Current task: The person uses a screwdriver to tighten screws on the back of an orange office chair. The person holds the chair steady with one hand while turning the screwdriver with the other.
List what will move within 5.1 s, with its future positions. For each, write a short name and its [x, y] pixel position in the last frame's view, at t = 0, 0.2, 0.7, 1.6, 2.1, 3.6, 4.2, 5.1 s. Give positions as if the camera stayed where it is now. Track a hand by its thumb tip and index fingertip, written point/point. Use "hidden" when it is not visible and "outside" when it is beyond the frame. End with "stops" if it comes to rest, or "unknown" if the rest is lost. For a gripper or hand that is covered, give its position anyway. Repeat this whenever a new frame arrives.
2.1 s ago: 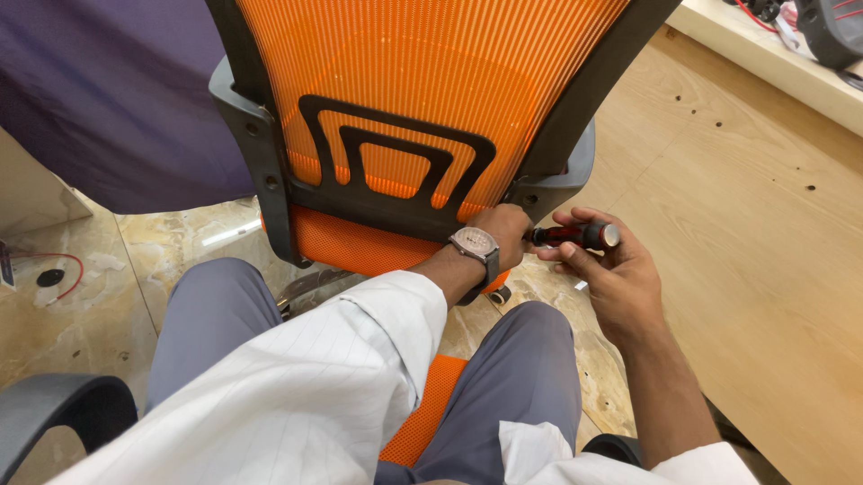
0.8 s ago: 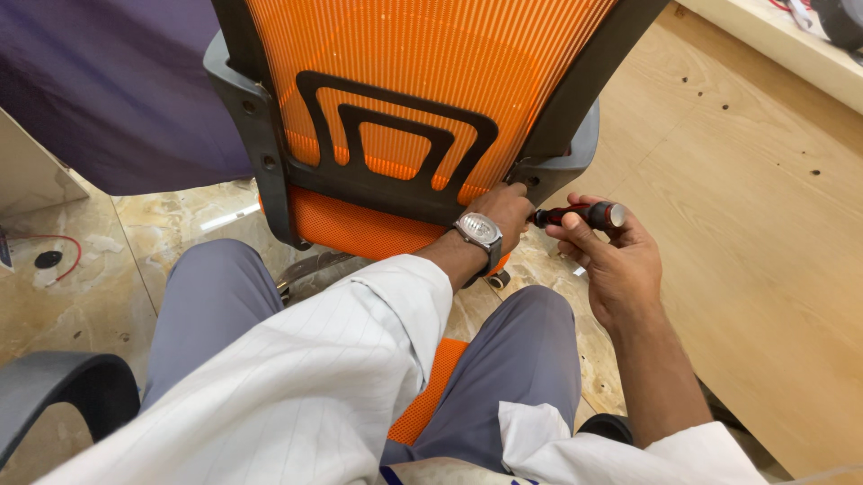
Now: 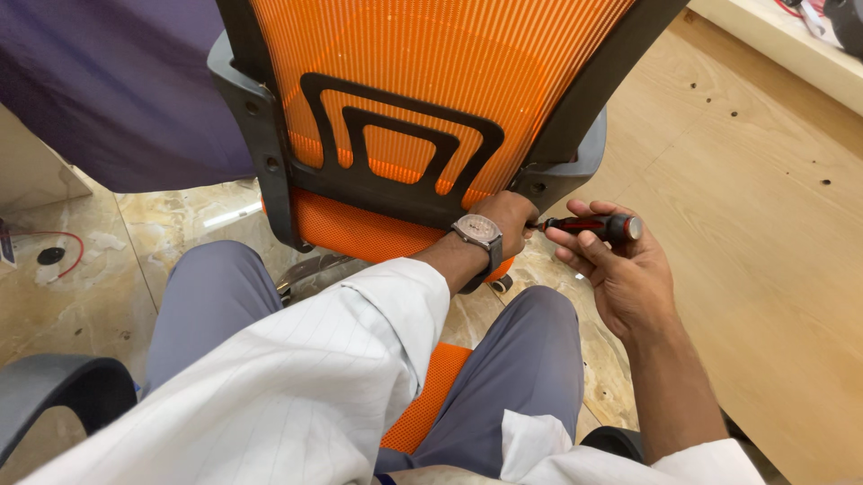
right hand: [587, 230]/[596, 208] [578, 224]/[592, 218] [583, 221]/[609, 225] [582, 225]/[592, 202] [580, 226]/[606, 205] [554, 233]/[576, 228] [568, 236]/[595, 239] [586, 227]/[598, 207]

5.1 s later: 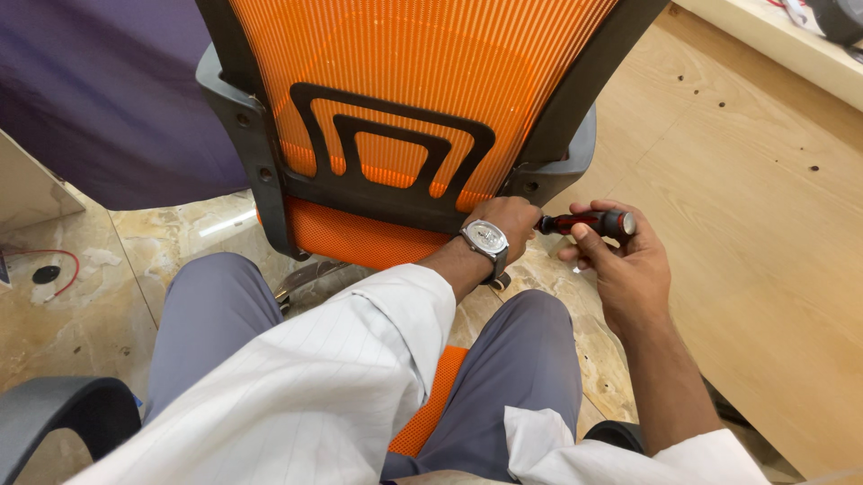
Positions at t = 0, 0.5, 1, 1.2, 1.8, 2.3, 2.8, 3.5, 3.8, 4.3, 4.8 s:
left hand: [530, 234]/[528, 227] [519, 239]/[521, 230] [537, 231]/[528, 224] [534, 233]/[528, 232] [529, 234]/[528, 230] [526, 229]/[535, 224] [529, 226]/[526, 220] [531, 227]/[525, 224] [534, 225]/[527, 220] [534, 232]/[524, 225] [504, 240]/[511, 222]
right hand: [581, 226]/[592, 206] [582, 228]/[593, 208] [589, 220]/[605, 206] [587, 221]/[611, 205] [578, 231]/[598, 209] [575, 230]/[592, 200] [584, 226]/[611, 190] [574, 232]/[587, 203] [576, 228]/[599, 198] [570, 222]/[600, 203] [580, 231]/[610, 210]

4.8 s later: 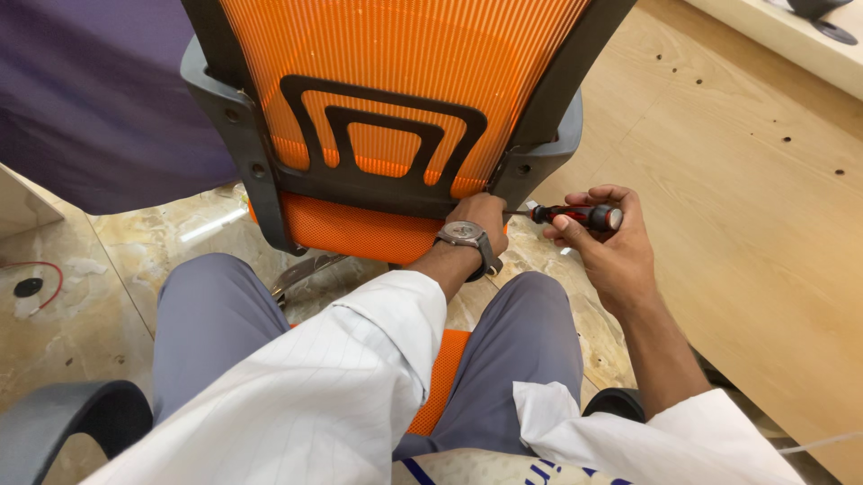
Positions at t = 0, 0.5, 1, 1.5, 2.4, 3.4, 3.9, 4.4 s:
red and black screwdriver: [569, 214] [569, 237] [552, 256] [541, 261] [533, 249] [521, 282] [522, 276] [528, 270]
left hand: [492, 232]/[499, 214] [504, 252]/[490, 226] [523, 273]/[514, 249] [531, 282]/[528, 250] [515, 237]/[520, 230] [516, 250]/[513, 266] [526, 250]/[527, 264] [535, 267]/[542, 270]
right hand: [564, 217]/[592, 196] [559, 234]/[586, 216] [537, 264]/[563, 244] [527, 280]/[547, 252] [524, 265]/[543, 247] [497, 318]/[535, 305] [514, 314]/[528, 284] [545, 268]/[546, 268]

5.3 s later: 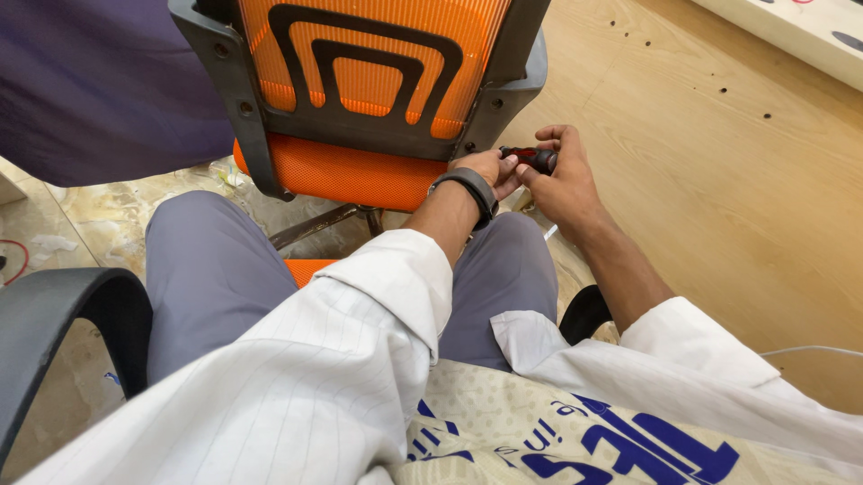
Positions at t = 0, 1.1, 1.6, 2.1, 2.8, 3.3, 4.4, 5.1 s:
left hand: [508, 158]/[506, 149] [503, 152]/[506, 157] [505, 154]/[511, 163] [515, 159]/[515, 147] [512, 144]/[518, 160] [512, 139]/[518, 159] [507, 138]/[513, 153] [512, 144]/[517, 150]
right hand: [519, 165]/[540, 133] [502, 181]/[523, 146] [502, 173]/[523, 160] [508, 159]/[529, 155] [504, 181]/[519, 139] [507, 178]/[520, 139] [515, 170]/[516, 138] [518, 170]/[525, 139]

